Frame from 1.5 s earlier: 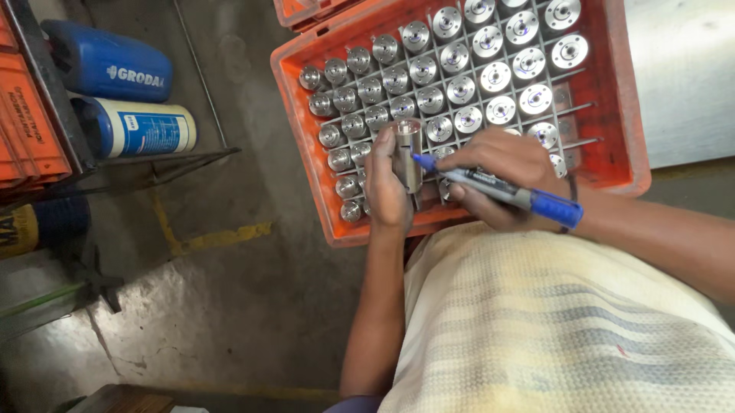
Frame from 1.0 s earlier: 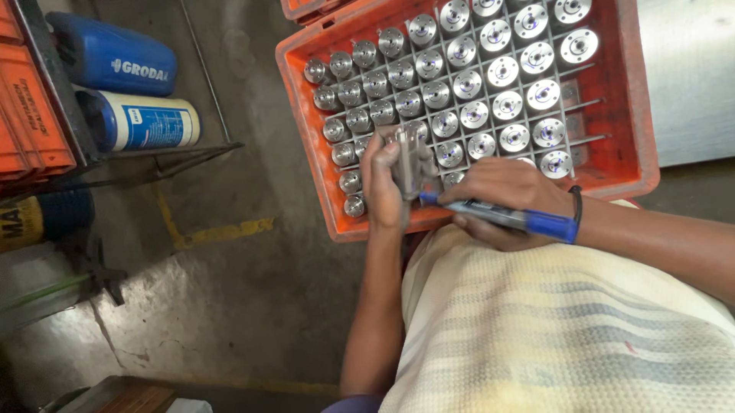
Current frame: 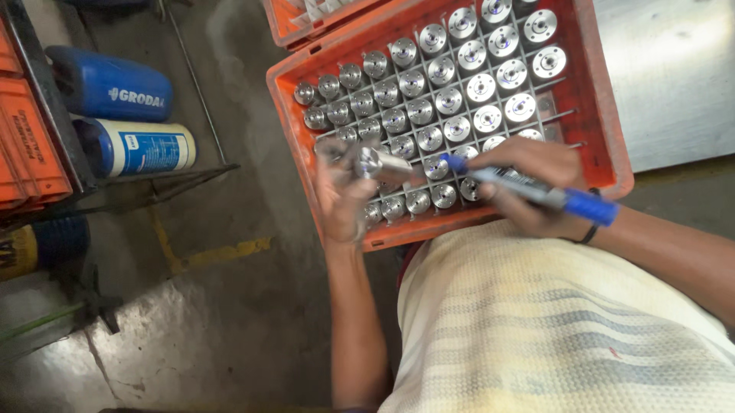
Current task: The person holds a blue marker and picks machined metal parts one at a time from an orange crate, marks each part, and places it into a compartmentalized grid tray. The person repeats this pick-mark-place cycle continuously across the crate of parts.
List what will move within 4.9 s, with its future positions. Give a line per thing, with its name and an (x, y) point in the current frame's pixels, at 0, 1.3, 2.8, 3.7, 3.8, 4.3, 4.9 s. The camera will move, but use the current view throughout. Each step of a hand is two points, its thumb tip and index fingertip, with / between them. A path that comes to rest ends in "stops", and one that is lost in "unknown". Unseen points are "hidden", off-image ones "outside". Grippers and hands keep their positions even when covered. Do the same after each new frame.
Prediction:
blue marker: (528, 189) (492, 218) (574, 196) (521, 207) (508, 218) (539, 185) (519, 198)
machined metal cylinder: (382, 164) (407, 171) hidden hidden hidden hidden hidden
machined metal cylinder: (403, 147) (403, 147) (403, 147) (426, 149) (428, 148) (401, 150) hidden
left hand: (373, 182)/(354, 150) (387, 153)/(415, 144) (422, 154)/(392, 141) (401, 121)/(430, 112) (428, 130)/(425, 118) (414, 155)/(392, 130) (401, 106)/(432, 99)
right hand: (478, 181)/(473, 164) (453, 209)/(440, 198) (526, 185)/(523, 169) (475, 196)/(467, 183) (471, 210)/(463, 195) (494, 175)/(492, 152) (478, 187)/(472, 172)

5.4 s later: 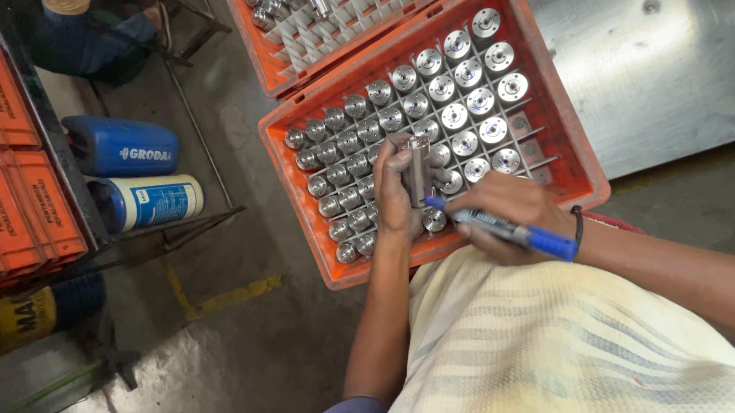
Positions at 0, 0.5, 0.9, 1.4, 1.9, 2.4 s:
blue marker: (501, 227) (546, 192) (517, 230) (544, 221) (537, 207) (534, 210)
machined metal cylinder: (438, 155) (438, 155) (431, 160) (441, 172) (446, 180) (446, 180)
left hand: (406, 154)/(415, 140) (453, 167)/(422, 157) (407, 134)/(441, 133) (413, 140)/(434, 141) (410, 148)/(433, 147) (410, 150)/(435, 152)
right hand: (467, 223)/(455, 209) (502, 186)/(499, 164) (482, 221)/(475, 209) (501, 210)/(495, 192) (495, 198)/(493, 175) (493, 201)/(490, 183)

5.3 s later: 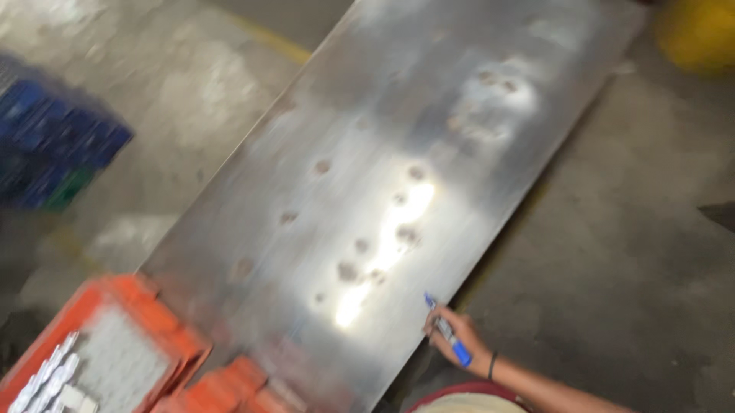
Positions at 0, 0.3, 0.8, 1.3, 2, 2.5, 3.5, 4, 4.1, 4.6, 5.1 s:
blue marker: (447, 330) (390, 366) outside outside outside outside outside outside outside outside outside
left hand: (256, 382)/(239, 381) outside outside outside outside outside outside outside outside outside outside
right hand: (417, 324)/(418, 319) (363, 352)/(360, 346) outside outside outside outside outside outside outside outside outside

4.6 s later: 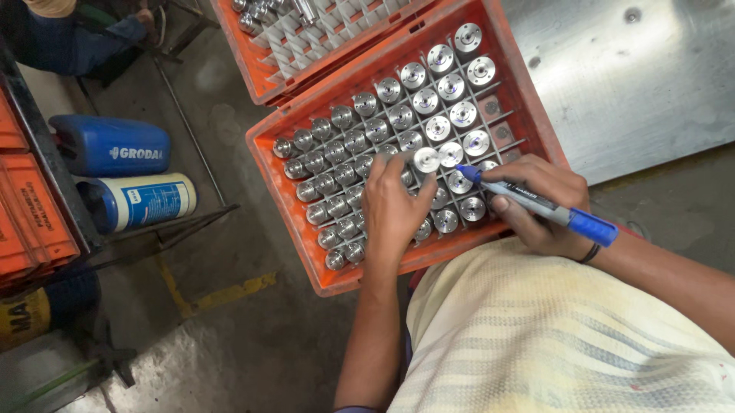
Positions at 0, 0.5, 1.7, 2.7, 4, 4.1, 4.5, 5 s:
blue marker: (535, 203) (548, 193) (527, 197) (502, 222) (498, 201) (503, 193) (509, 199) (511, 187)
machined metal cylinder: hidden (385, 142) (399, 119) (423, 155) (407, 114) stops
machined metal cylinder: (388, 89) (388, 89) (388, 89) (388, 89) (410, 131) (425, 142) (425, 151) (393, 83)
left hand: (428, 177)/(409, 155) (404, 143)/(391, 128) (413, 131)/(391, 118) (406, 132)/(427, 121) (390, 113)/(414, 102) (408, 123)/(430, 114) (417, 133)/(422, 123) (379, 113)/(346, 102)
right hand: (498, 195)/(492, 175) (498, 188)/(493, 168) (489, 192)/(482, 172) (473, 206)/(463, 193) (468, 194)/(459, 178) (466, 197)/(457, 181) (467, 206)/(460, 188) (474, 184)/(469, 164)

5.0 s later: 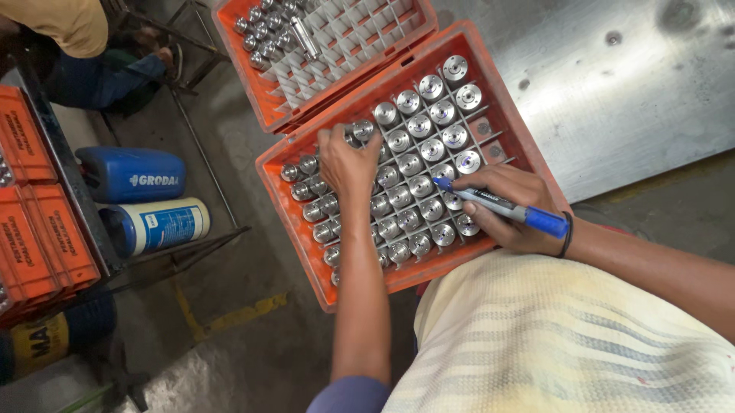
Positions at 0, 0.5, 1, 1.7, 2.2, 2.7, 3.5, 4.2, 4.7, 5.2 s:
blue marker: (500, 205) (488, 205) (485, 230) (494, 207) (479, 223) (483, 214) (464, 241) (481, 217) (480, 225) (484, 233)
machined metal cylinder: (363, 131) (410, 169) (408, 177) (322, 146) (407, 186) (338, 145) (365, 126) stops
machined metal cylinder: hidden hidden hidden hidden (379, 150) (379, 150) (402, 181) (352, 157) hidden hidden
machined metal cylinder: hidden hidden hidden hidden hidden hidden hidden hidden (359, 155) (409, 177)
left hand: (378, 139)/(347, 130) (385, 147)/(406, 141) (395, 157)/(404, 147) (321, 151)/(313, 131) (391, 164)/(400, 154) (344, 149)/(324, 134) (382, 162)/(401, 152) (364, 166)/(338, 143) (340, 160)/(348, 133) (411, 157)/(404, 147)
right hand: (465, 204)/(460, 185) (454, 214)/(443, 196) (456, 227)/(445, 211) (458, 210)/(447, 192) (452, 231)/(439, 217) (450, 216)/(440, 198) (441, 234)/(427, 219) (449, 217)/(439, 199) (451, 223)/(438, 206) (455, 224)/(444, 209)

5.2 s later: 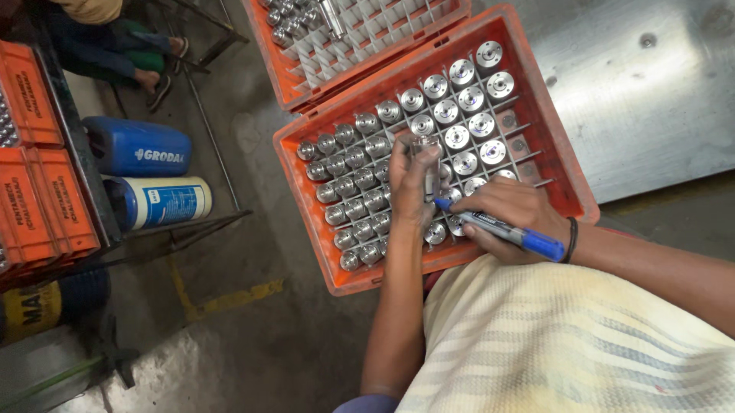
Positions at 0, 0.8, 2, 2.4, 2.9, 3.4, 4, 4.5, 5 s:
blue marker: (500, 227) (516, 203) (510, 208) (488, 238) (479, 250) (478, 217) (456, 226) (462, 239) (469, 217)
machined metal cylinder: (426, 168) (389, 163) hidden hidden hidden hidden hidden hidden hidden
machined metal cylinder: hidden hidden (384, 171) (379, 179) (408, 195) (367, 177) hidden hidden hidden
machined metal cylinder: hidden hidden hidden hidden hidden hidden (392, 186) (393, 192) (357, 156)
left hand: (430, 147)/(423, 137) (406, 166)/(387, 153) (402, 178)/(371, 160) (359, 166)/(365, 146) (409, 176)/(402, 165) (391, 194)/(359, 168) (364, 170)/(385, 161) (378, 181)/(388, 169) (372, 165)/(348, 152)
right hand: (471, 216)/(462, 200) (477, 200)/(471, 180) (474, 208)/(467, 187) (460, 234)/(446, 214) (449, 240)/(439, 227) (446, 217)/(438, 199) (428, 231)/(414, 216) (435, 240)/(422, 226) (438, 220)/(429, 203)

